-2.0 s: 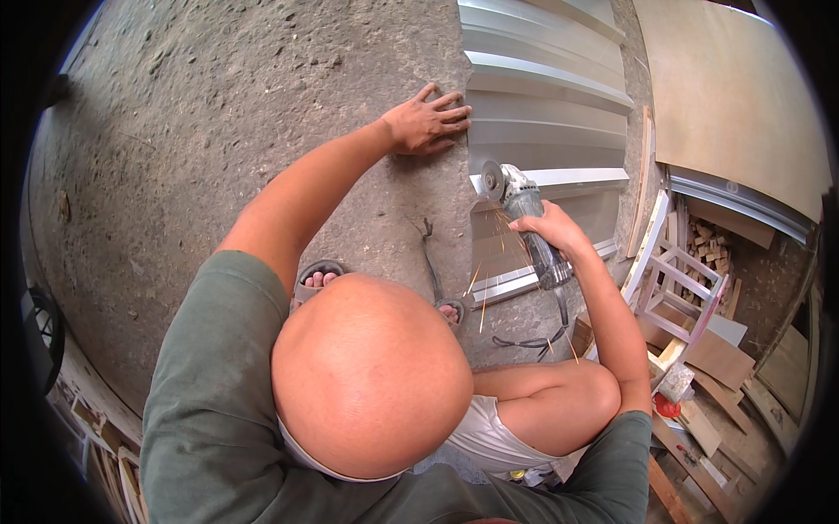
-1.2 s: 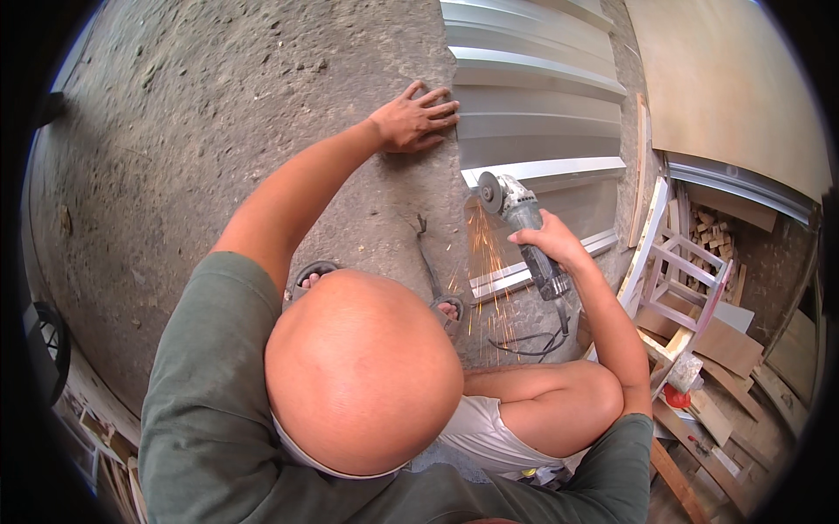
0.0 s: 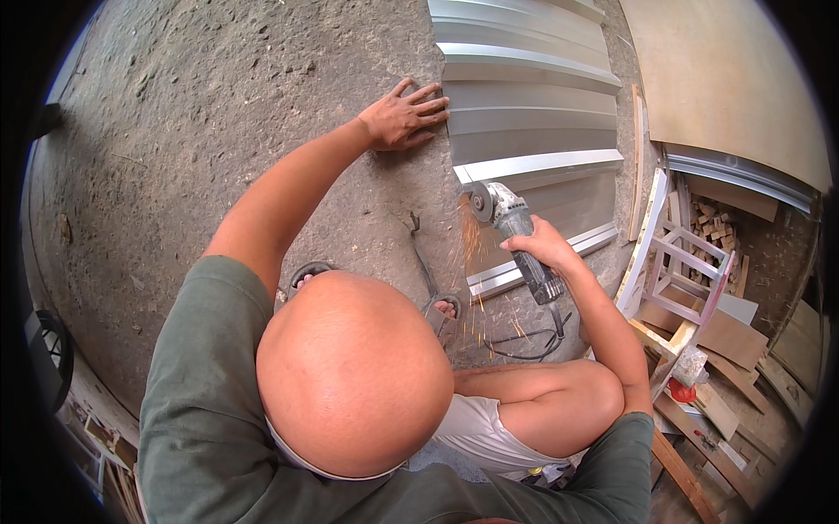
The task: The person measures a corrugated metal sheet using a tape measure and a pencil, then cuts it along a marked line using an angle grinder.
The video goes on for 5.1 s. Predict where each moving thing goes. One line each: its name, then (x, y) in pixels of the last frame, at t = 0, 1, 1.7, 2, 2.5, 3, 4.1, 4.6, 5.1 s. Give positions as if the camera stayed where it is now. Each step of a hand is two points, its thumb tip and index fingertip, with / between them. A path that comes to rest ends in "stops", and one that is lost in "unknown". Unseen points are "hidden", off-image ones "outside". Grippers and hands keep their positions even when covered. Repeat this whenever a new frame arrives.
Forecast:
angle grinder: (516, 233) (515, 234) (515, 234) (545, 219) (562, 198) (549, 199) (515, 197) stops
corrugated metal sheet: (532, 96) (532, 96) (532, 96) (532, 96) (531, 91) (526, 124) stops
right hand: (505, 245)/(516, 229) (503, 247)/(513, 232) (504, 246)/(512, 232) (533, 229)/(538, 214) (551, 205)/(556, 194) (538, 208)/(541, 190) (504, 207)/(511, 189) stops

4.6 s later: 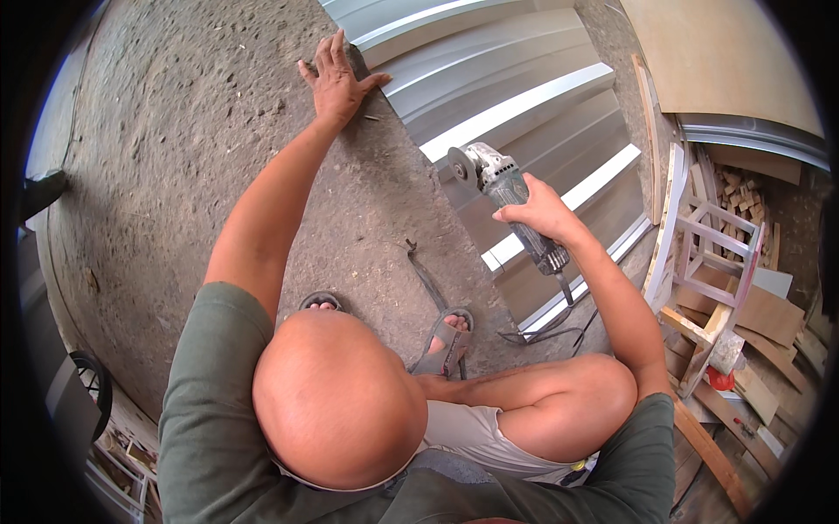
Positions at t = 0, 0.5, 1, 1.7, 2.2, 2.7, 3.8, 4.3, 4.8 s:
angle grinder: (513, 199) (510, 196) (511, 194) (511, 189) (508, 182) (505, 174) (499, 165) stops
left hand: (391, 75)/(344, 32) (391, 79)/(358, 32) (392, 77)/(359, 33) stops
right hand: (500, 214)/(509, 191) (499, 212)/(506, 189) (499, 211)/(510, 188) (500, 206)/(508, 185) (496, 197)/(513, 170) (490, 189)/(505, 167) (485, 179)/(498, 162) stops

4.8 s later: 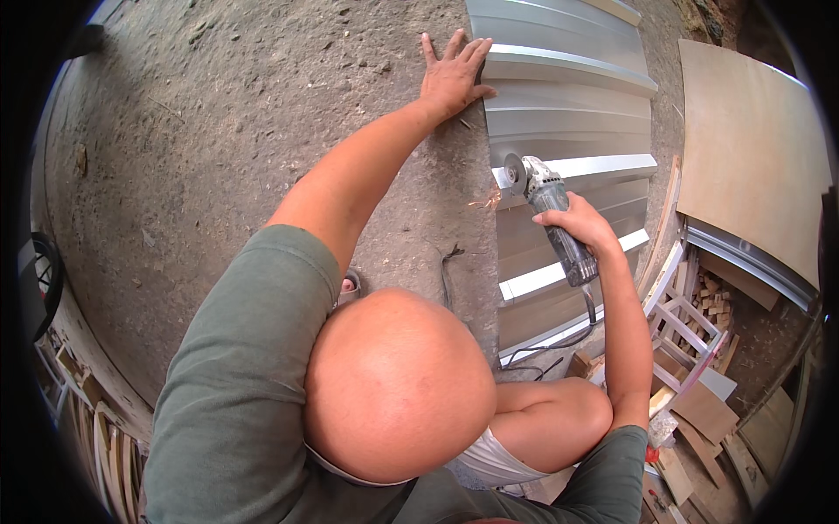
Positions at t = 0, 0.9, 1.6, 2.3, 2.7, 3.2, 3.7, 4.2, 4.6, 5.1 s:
angle grinder: (552, 210) (564, 223) (556, 239) (550, 241) (549, 241) (548, 243) (546, 244) (579, 242) (589, 246) (564, 233)
corrugated metal sheet: (573, 172) (573, 172) (573, 172) (573, 172) (573, 172) (573, 172) (573, 172) (576, 172) (571, 207) (575, 203)
right hand: (539, 219)/(548, 212) (553, 232)/(559, 220) (546, 248)/(554, 232) (540, 252)/(549, 235) (539, 253)/(548, 236) (538, 254)/(546, 238) (535, 255)/(544, 240) (569, 254)/(573, 235) (579, 259)/(583, 238) (553, 247)/(561, 222)

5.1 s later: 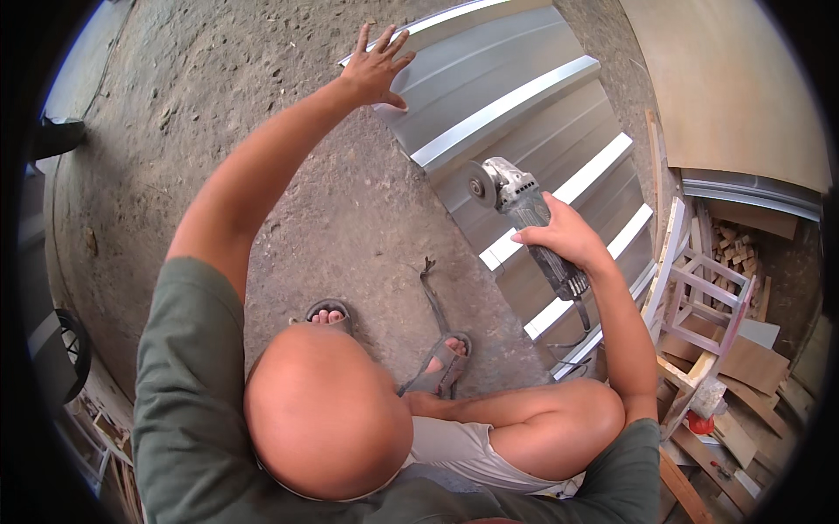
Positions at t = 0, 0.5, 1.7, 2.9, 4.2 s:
angle grinder: (531, 219) (504, 206) (503, 204) stops
right hand: (519, 235)/(528, 209) (494, 223)/(509, 198) (494, 219)/(505, 198) stops

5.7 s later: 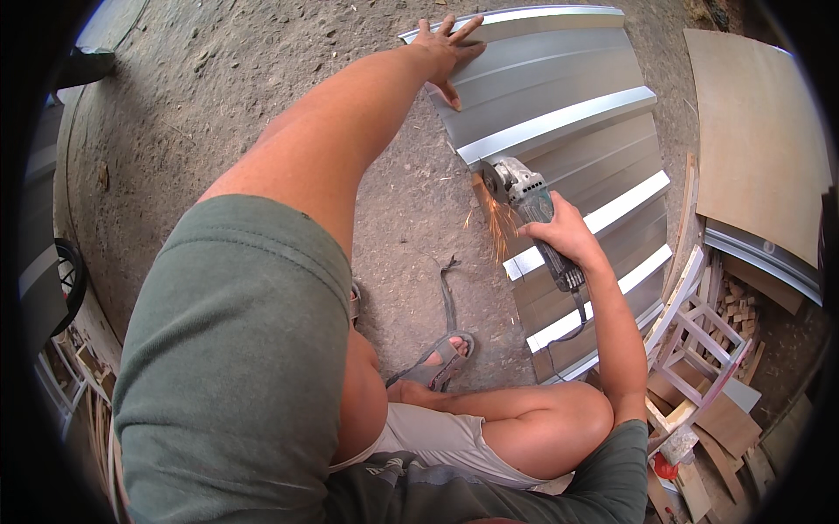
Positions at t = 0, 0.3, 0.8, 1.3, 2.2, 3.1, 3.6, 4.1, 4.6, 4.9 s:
angle grinder: (535, 215) (534, 215) (538, 214) (535, 216) (564, 208) (548, 191) (547, 192) (543, 187) (540, 183) (537, 177)
right hand: (525, 229)/(542, 209) (525, 230)/(542, 210) (526, 228)/(542, 207) (525, 231)/(543, 211) (550, 225)/(561, 197) (535, 205)/(545, 186) (533, 206)/(544, 188) (529, 199)/(543, 183) (526, 197)/(543, 183) (521, 191)/(539, 180)

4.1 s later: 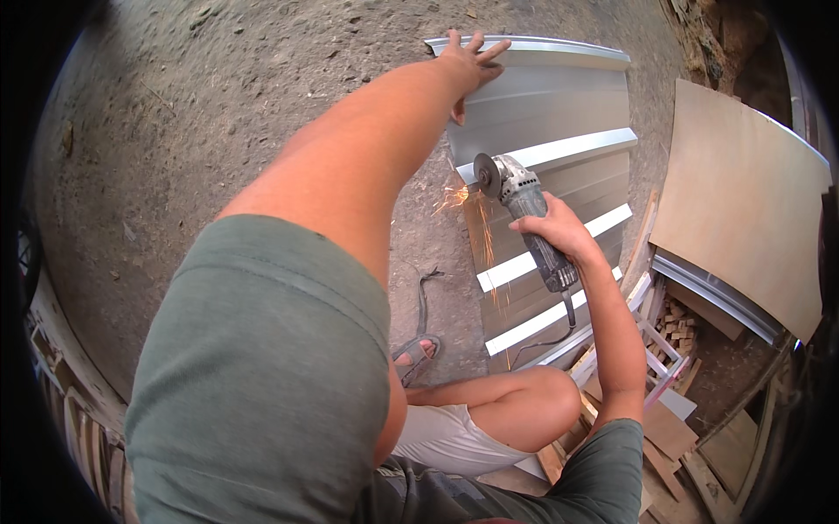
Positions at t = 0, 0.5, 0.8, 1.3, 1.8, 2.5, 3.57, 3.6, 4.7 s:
angle grinder: (528, 214) (527, 210) (526, 205) (526, 203) (526, 202) (525, 201) (541, 215) (545, 218) (593, 317)
right hand: (516, 225)/(527, 208) (515, 222)/(527, 208) (512, 218)/(525, 205) (514, 215)/(526, 205) (514, 215)/(526, 205) (513, 213)/(526, 205) (529, 228)/(538, 215) (533, 231)/(541, 217) (587, 323)/(587, 310)

